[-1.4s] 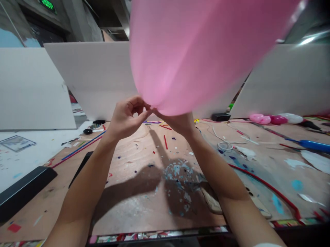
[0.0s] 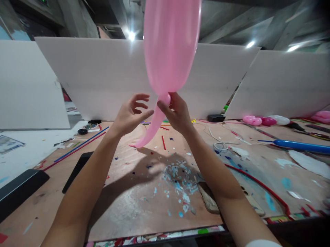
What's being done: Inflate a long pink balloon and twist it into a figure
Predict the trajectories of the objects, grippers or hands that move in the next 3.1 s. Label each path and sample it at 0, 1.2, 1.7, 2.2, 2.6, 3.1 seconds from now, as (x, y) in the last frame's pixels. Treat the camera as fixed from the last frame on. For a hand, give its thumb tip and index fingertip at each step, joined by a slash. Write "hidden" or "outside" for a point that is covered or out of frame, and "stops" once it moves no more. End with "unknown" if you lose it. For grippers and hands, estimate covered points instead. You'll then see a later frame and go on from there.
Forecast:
long pink balloon: (169, 58) (132, 102) (141, 108) (141, 102) (145, 99) (155, 110)
right hand: (157, 102)/(159, 98) (158, 117)/(152, 107) (152, 115)/(146, 92) (152, 112)/(154, 86) (148, 125)/(148, 96) (157, 131)/(147, 112)

